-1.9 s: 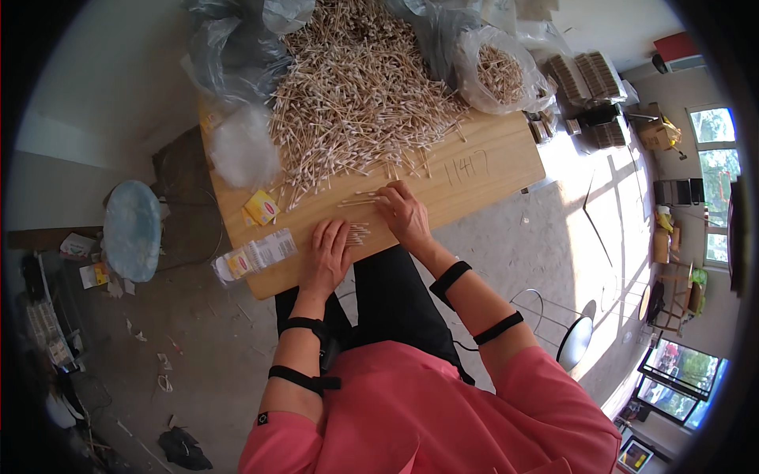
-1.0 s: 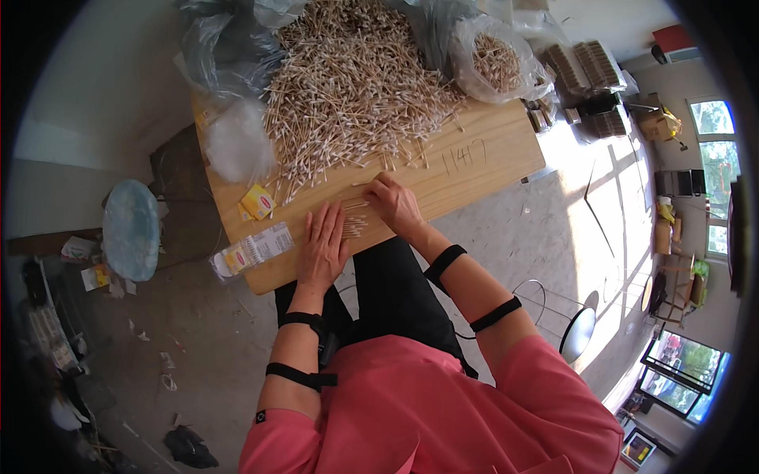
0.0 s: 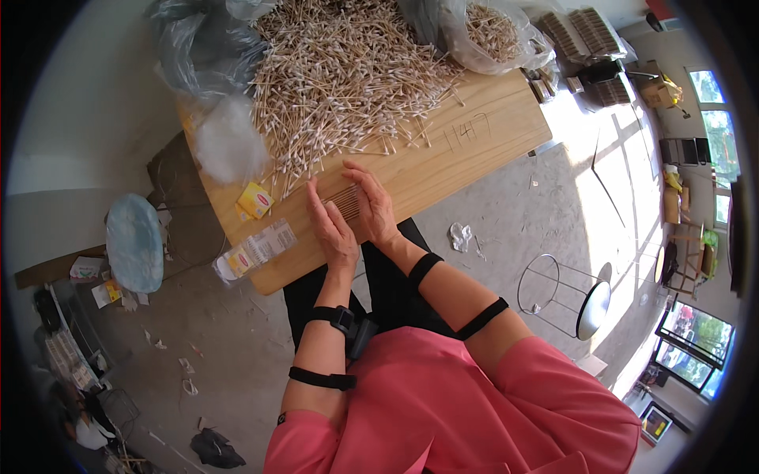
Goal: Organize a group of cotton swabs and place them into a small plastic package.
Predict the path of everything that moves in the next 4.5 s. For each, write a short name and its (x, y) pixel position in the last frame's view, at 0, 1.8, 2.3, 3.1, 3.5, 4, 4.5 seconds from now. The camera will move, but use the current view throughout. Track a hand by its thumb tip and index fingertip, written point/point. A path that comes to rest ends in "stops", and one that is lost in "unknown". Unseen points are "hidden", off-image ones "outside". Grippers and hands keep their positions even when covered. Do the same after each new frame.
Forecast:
bunch of cotton swabs: (345, 205) (313, 223) (316, 220) (299, 225) (286, 234) (276, 239) (271, 242)
left hand: (328, 202)/(306, 180) (331, 257)/(301, 212) (289, 261)/(239, 241) unknown
right hand: (359, 184)/(346, 175) (320, 233)/(310, 200) (326, 229)/(314, 198) (311, 235)/(302, 201) (298, 242)/(286, 212) (285, 249)/(273, 218) (282, 251)/(268, 222)

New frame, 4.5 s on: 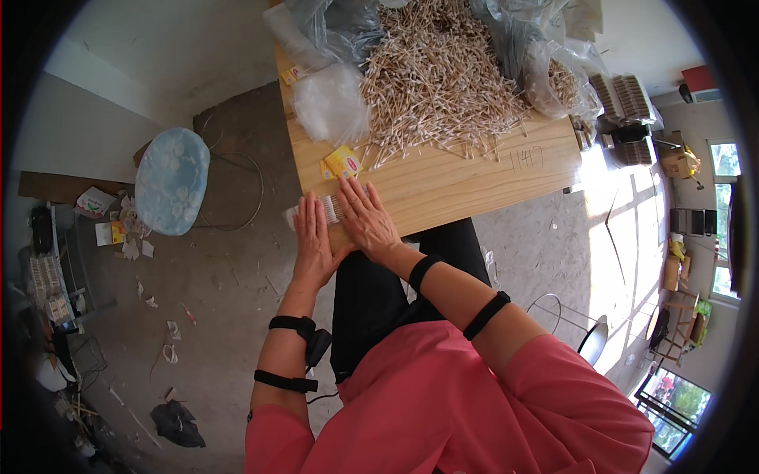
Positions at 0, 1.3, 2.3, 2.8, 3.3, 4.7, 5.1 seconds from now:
bunch of cotton swabs: (338, 210) (324, 213) (307, 217) stops
bunch of cotton swabs: hidden hidden hidden (404, 167) (402, 191) (410, 211) (413, 211)
left hand: (352, 243)/(319, 199) (295, 209)/(299, 216) (384, 173)/(380, 168) (401, 174)/(392, 170) (387, 206)/(385, 189) (404, 216)/(402, 213) (404, 216)/(404, 211)
right hand: (345, 222)/(340, 190) (342, 206)/(329, 190) (428, 191)/(426, 185) (421, 172)/(416, 159) (429, 187)/(426, 176) (408, 190)/(409, 187) (427, 182)/(427, 181)

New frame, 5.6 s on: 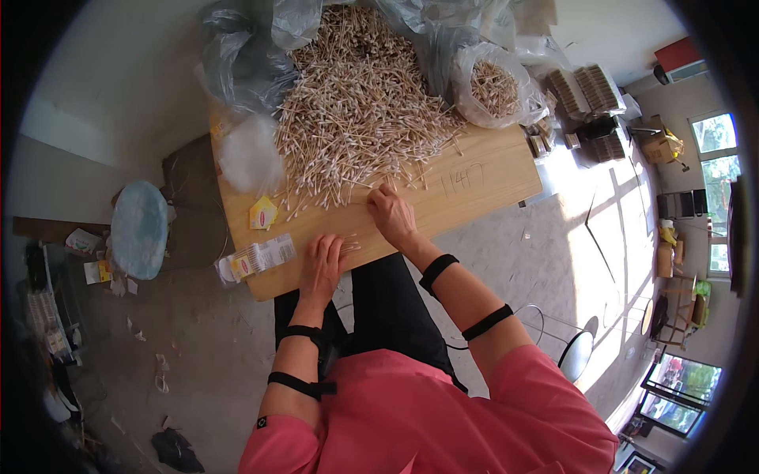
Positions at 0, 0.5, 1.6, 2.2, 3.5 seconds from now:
few cotton swabs: hidden hidden (357, 195) (360, 207) (344, 219)
right hand: (372, 201)/(373, 198) (366, 203)/(371, 197) (357, 191)/(364, 193) (374, 215)/(376, 211) (359, 224)/(348, 217)

